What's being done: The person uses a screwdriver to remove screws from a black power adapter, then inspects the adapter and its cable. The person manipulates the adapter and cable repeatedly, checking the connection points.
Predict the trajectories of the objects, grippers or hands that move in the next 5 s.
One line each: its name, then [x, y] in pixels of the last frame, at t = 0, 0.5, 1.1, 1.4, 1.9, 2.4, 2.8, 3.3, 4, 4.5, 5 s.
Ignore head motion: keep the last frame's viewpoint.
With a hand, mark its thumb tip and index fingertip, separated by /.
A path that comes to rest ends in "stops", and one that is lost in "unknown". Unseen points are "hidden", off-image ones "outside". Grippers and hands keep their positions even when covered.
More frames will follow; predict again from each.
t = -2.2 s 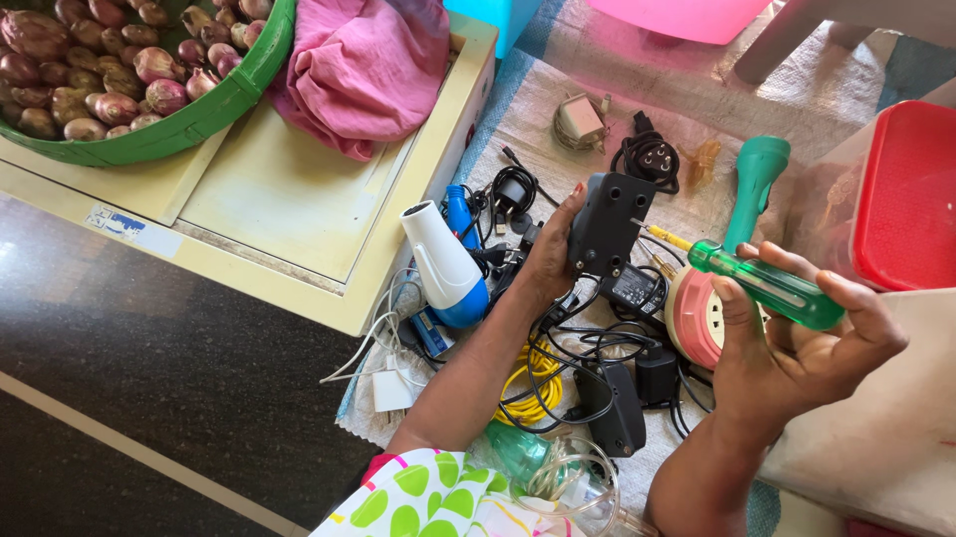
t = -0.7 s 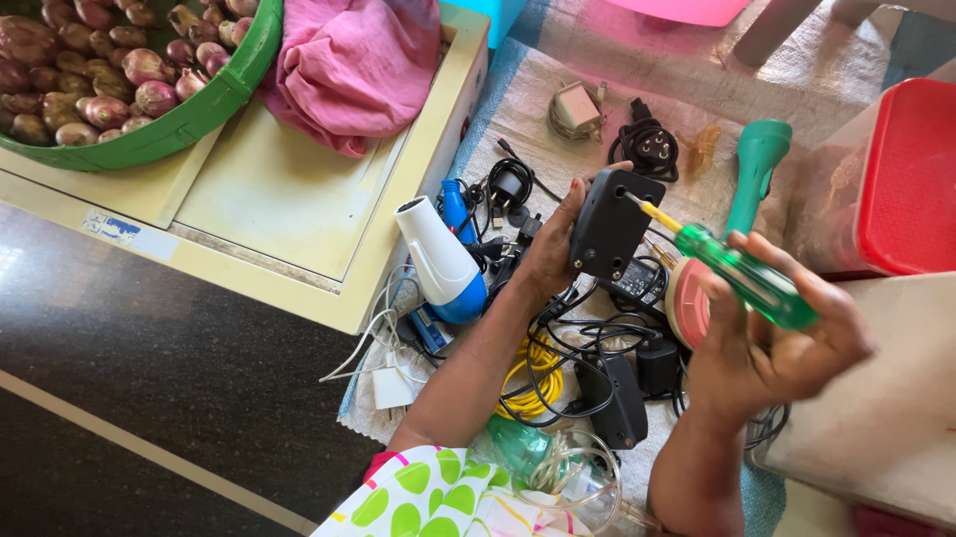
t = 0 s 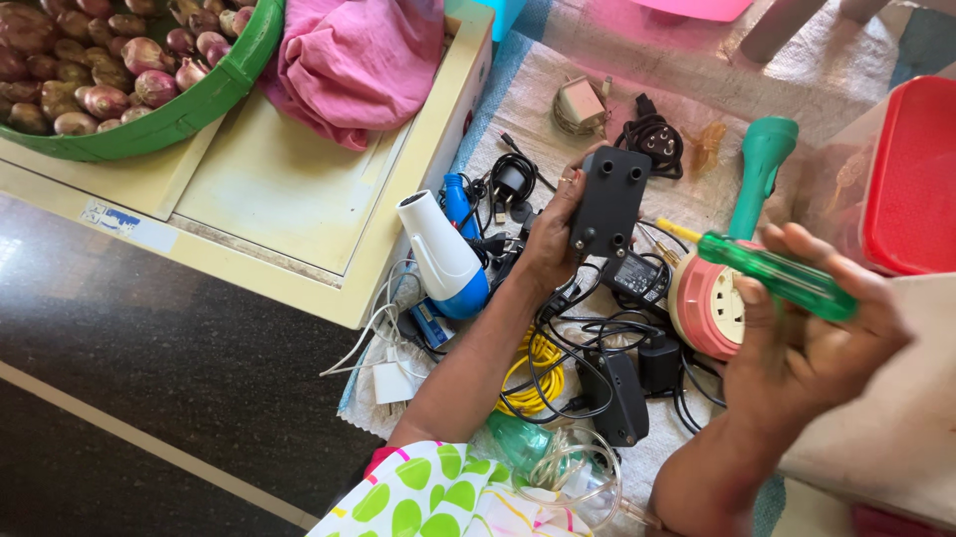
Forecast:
green-handled screwdriver: [751, 264] [706, 257] [705, 268] [721, 259] [704, 256] [712, 262] [740, 239] [774, 241] [726, 219] [694, 212] [674, 208]
dark grey power adapter with black cable: [609, 203] [613, 207] [613, 209] [615, 209] [611, 207] [613, 210] [592, 179] [583, 181] [576, 176] [603, 166] [606, 175]
left hand: [577, 171]/[606, 147] [586, 176]/[608, 148] [594, 187]/[608, 149] [596, 187]/[611, 150] [590, 188]/[606, 146] [595, 193]/[611, 150] [601, 184]/[590, 158] [577, 172]/[589, 155] [576, 175]/[589, 163] [594, 182]/[595, 144] [593, 190]/[607, 171]
right hand: [749, 282]/[840, 280] [713, 274]/[776, 242] [701, 274]/[757, 275] [728, 279]/[792, 260] [709, 274]/[762, 253] [703, 278]/[766, 255] [746, 238]/[790, 227] [811, 236]/[866, 232] [728, 228]/[753, 212] [705, 212]/[732, 201] [702, 215]/[698, 207]

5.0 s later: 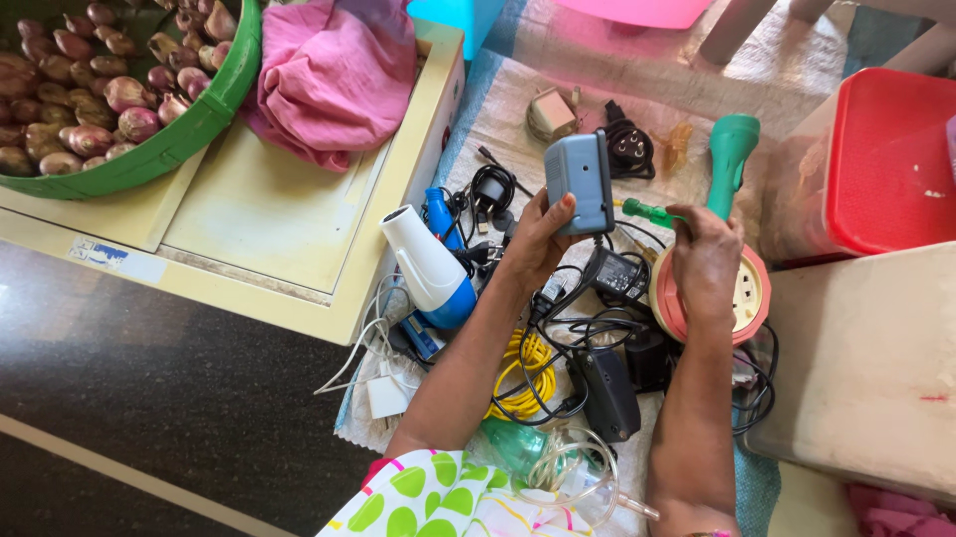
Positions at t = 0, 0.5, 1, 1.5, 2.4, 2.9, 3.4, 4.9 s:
dark grey power adapter with black cable: [580, 185] [558, 185] [556, 184] [376, 100] [565, 192] [584, 237] [612, 268] [586, 235]
left hand: [567, 199]/[581, 181] [563, 189]/[556, 172] [565, 200]/[565, 162] [369, 114]/[368, 84] [551, 208]/[546, 177] [571, 244]/[564, 202] [628, 301]/[612, 234] [535, 218]/[575, 215]
right hand: [675, 218]/[670, 210] [647, 221]/[649, 203] [625, 234]/[623, 206] [729, 288]/[704, 254] [635, 279]/[648, 225] [784, 222]/[784, 214] [632, 253]/[632, 224] [665, 356]/[654, 331]

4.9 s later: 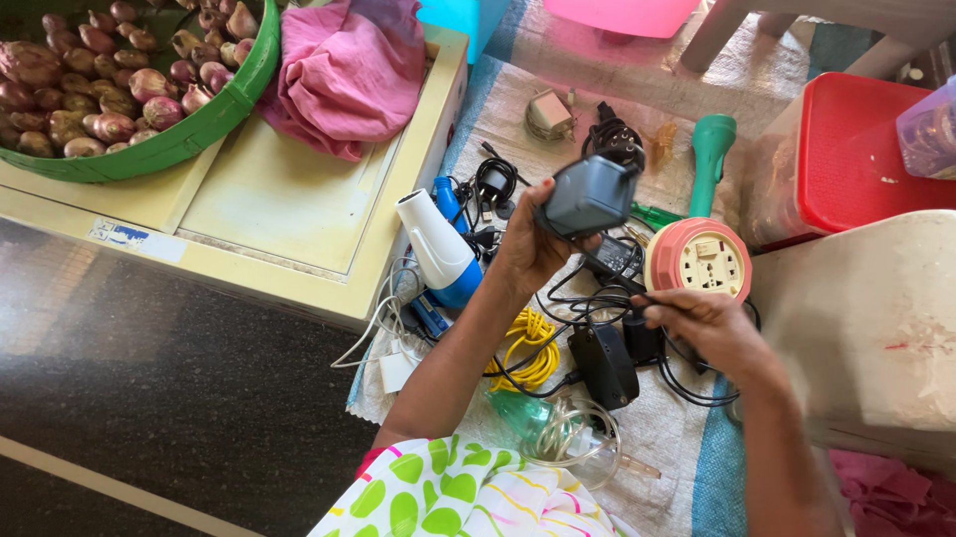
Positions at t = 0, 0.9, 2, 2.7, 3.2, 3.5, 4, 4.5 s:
dark grey power adapter with black cable: [587, 198] [593, 260] [597, 228] [597, 225] [590, 221] stops
left hand: [543, 182]/[576, 183] [589, 243]/[592, 234] [588, 189]/[592, 195] [586, 189]/[588, 198] [576, 182]/[579, 192] [576, 186]/[579, 191] stops
right hand: [656, 312]/[645, 292] [654, 186]/[661, 171] [703, 157]/[679, 158] [638, 191]/[638, 173] [632, 192]/[621, 183] [621, 199]/[613, 194] [613, 222]/[610, 195] [600, 206]/[605, 177]

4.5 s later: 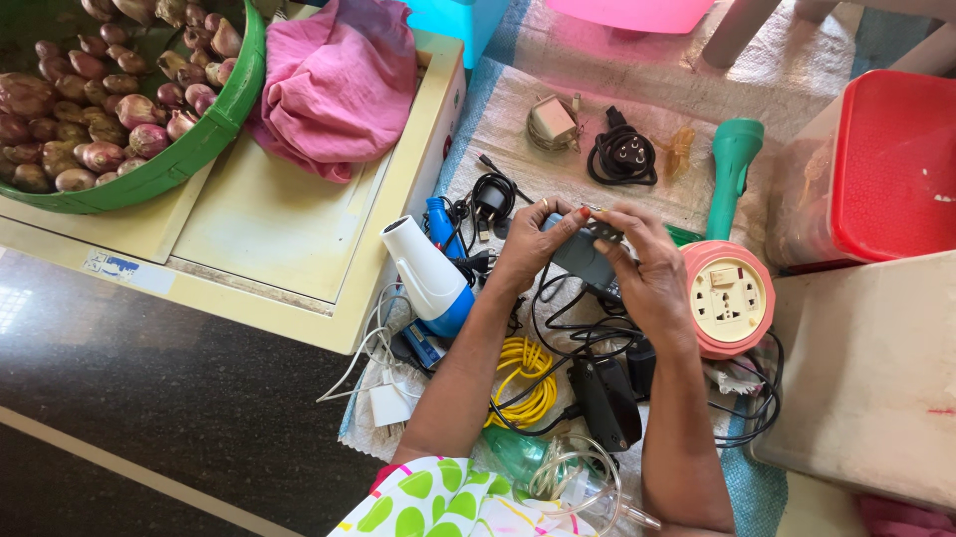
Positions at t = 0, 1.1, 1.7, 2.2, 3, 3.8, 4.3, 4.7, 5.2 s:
dark grey power adapter with black cable: [586, 254] [602, 256] [598, 248] [629, 292] [596, 242] [592, 235] [603, 243] [603, 241] [612, 283]
left hand: [581, 216]/[580, 221] [609, 230]/[589, 228] [594, 212]/[581, 223] [648, 270]/[634, 263] [565, 223]/[573, 209] [564, 224]/[569, 203] [574, 241]/[594, 210] [571, 234]/[593, 201] [592, 249]/[612, 240]
right hand: [598, 245]/[603, 213] [648, 243]/[662, 220] [790, 301]/[831, 298] [793, 294]/[831, 282] [646, 245]/[658, 224] [655, 243]/[665, 217] [671, 226]/[679, 215] [625, 250]/[622, 228] [624, 265]/[625, 207]

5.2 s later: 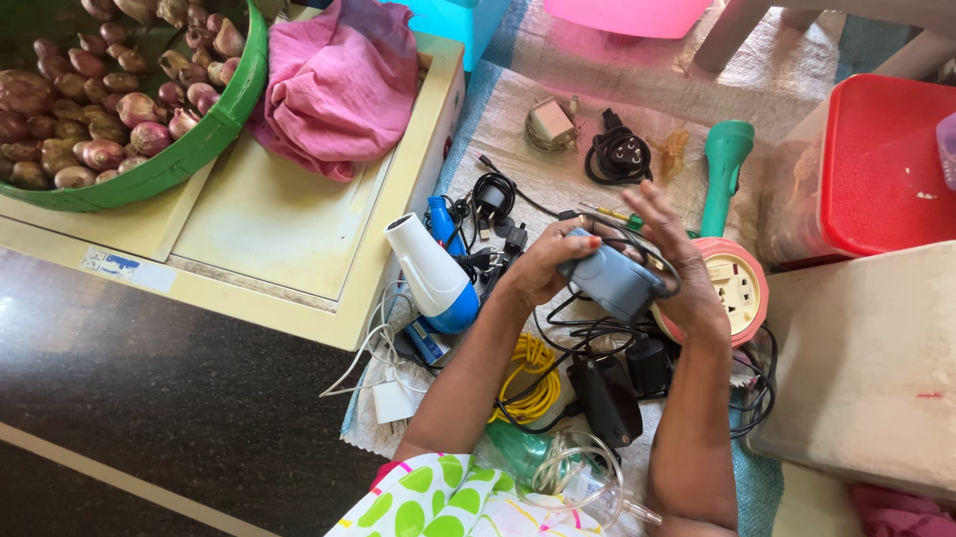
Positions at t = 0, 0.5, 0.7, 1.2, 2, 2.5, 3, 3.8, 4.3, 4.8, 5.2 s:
dark grey power adapter with black cable: [612, 277] [598, 309] [600, 313] [617, 316] [632, 311] [627, 325] [615, 298] [588, 254] [613, 258] [608, 230] [607, 226]
left hand: [593, 244]/[612, 236] [592, 267]/[614, 265] [594, 287]/[618, 287] [589, 309]/[622, 292] [605, 309]/[646, 278] [612, 323]/[644, 302] [601, 286]/[642, 249] [550, 227]/[591, 207] [605, 243]/[615, 221] [586, 219]/[594, 194] [589, 222]/[587, 202]
right hand: [625, 259]/[627, 201] [621, 267]/[607, 250] [648, 232]/[642, 225] [725, 210]/[720, 203] [693, 211]/[691, 202] [700, 214]/[699, 204] [696, 213]/[699, 214] [659, 245]/[671, 233] [731, 226]/[741, 196] [656, 236]/[684, 194] [676, 238]/[690, 194]

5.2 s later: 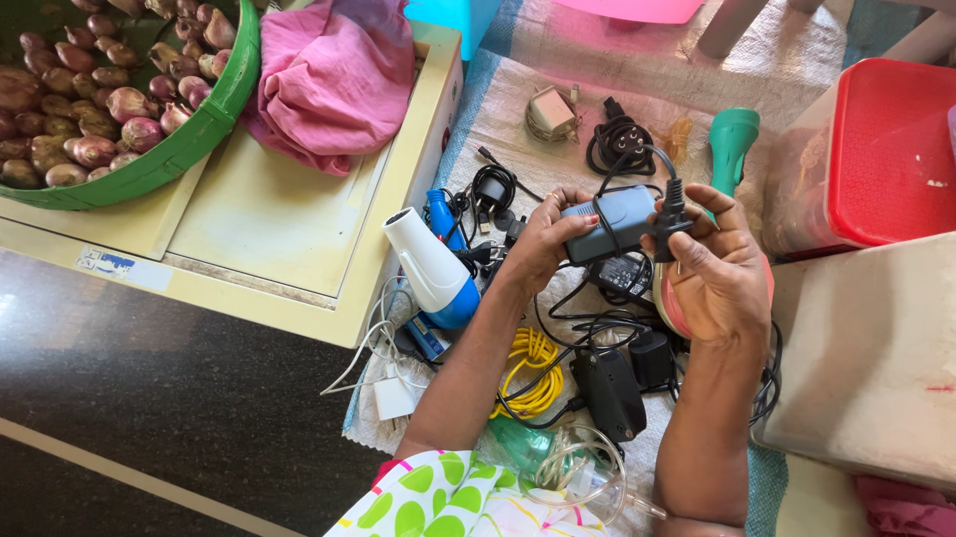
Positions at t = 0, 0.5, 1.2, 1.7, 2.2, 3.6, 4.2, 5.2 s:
dark grey power adapter with black cable: [609, 224] [603, 226] [601, 222] [603, 224] [597, 220] [589, 208] stops
left hand: [591, 219]/[589, 198] [585, 221]/[598, 196] [582, 217]/[596, 182] [588, 226]/[596, 186] [588, 222]/[589, 193] [579, 214]/[571, 178] stops
right hand: [681, 237]/[695, 191] [674, 240]/[692, 187] [646, 237]/[662, 205] [638, 229]/[658, 206] [629, 241]/[682, 169] [603, 238]/[637, 191] [599, 236]/[628, 193] [615, 237]/[619, 219]

